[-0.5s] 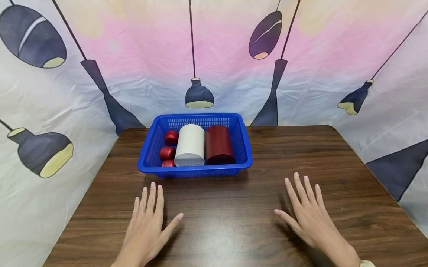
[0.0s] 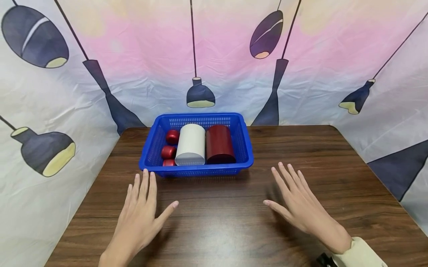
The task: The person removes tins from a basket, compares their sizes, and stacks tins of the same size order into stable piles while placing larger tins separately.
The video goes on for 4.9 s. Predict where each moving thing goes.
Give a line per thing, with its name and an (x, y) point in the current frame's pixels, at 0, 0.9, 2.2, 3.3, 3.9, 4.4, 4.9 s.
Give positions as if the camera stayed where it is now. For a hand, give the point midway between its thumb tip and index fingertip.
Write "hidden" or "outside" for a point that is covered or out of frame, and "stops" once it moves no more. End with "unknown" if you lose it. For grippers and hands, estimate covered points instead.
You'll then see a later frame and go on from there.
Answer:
large dark red tin: (220, 144) (220, 144) (220, 144) (217, 143) (217, 143) (217, 143) (220, 135)
left hand: (158, 188) (158, 153) (156, 153) unknown
right hand: (264, 185) (231, 161) (211, 141) (208, 137) (208, 137) (210, 135) (212, 126)

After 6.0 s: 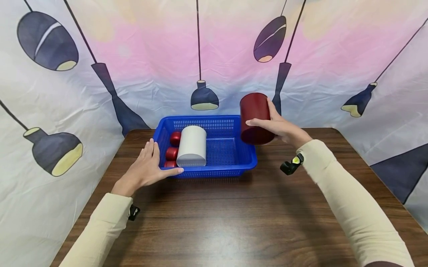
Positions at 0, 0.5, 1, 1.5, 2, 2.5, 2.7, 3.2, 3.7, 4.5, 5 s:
large dark red tin: (257, 119) (269, 122) (269, 127) (269, 128) (270, 129) stops
right hand: (253, 106) (266, 111) (267, 121) (263, 125) (262, 128) (261, 131) (261, 132) (262, 134) stops

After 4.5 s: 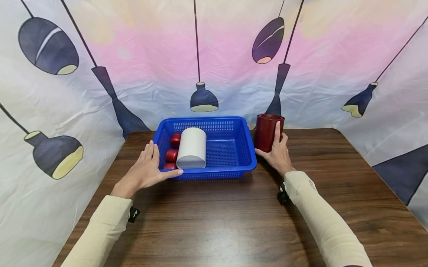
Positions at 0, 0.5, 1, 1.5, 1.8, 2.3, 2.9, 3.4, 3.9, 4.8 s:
right hand: (262, 137) (263, 137) (264, 138) (264, 139) (267, 138) (270, 138) (277, 130) (254, 130) (219, 139) (188, 143)

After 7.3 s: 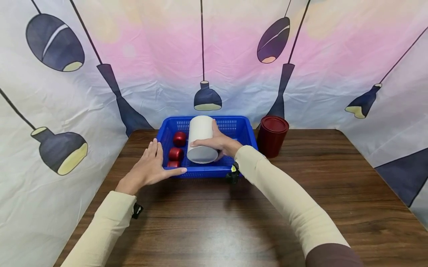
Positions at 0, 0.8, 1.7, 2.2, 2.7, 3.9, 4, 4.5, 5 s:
large white tin: (203, 139) (215, 128) (242, 129) (254, 136) (275, 144) (310, 147) (312, 147) (314, 146) (310, 144)
right hand: (199, 130) (211, 117) (238, 118) (253, 126) (276, 135) (314, 138) (316, 138) (320, 138) (315, 137)

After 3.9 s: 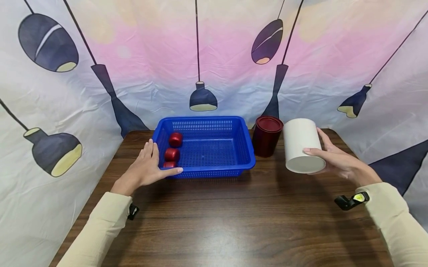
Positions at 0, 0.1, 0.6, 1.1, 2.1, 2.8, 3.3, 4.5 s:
large white tin: (304, 146) (306, 146) (308, 145) (303, 143) stops
right hand: (308, 138) (309, 137) (314, 137) (308, 136) (303, 134) (302, 137) (301, 140) (300, 144)

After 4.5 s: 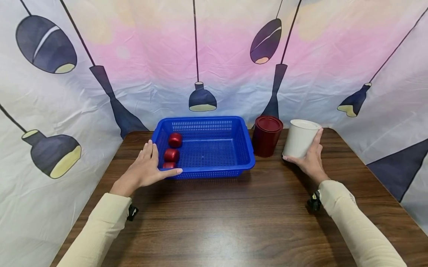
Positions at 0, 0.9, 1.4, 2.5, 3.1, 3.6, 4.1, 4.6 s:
right hand: (300, 144) (305, 146) (307, 143) (216, 151) (179, 159) (171, 161) (166, 164) (166, 163)

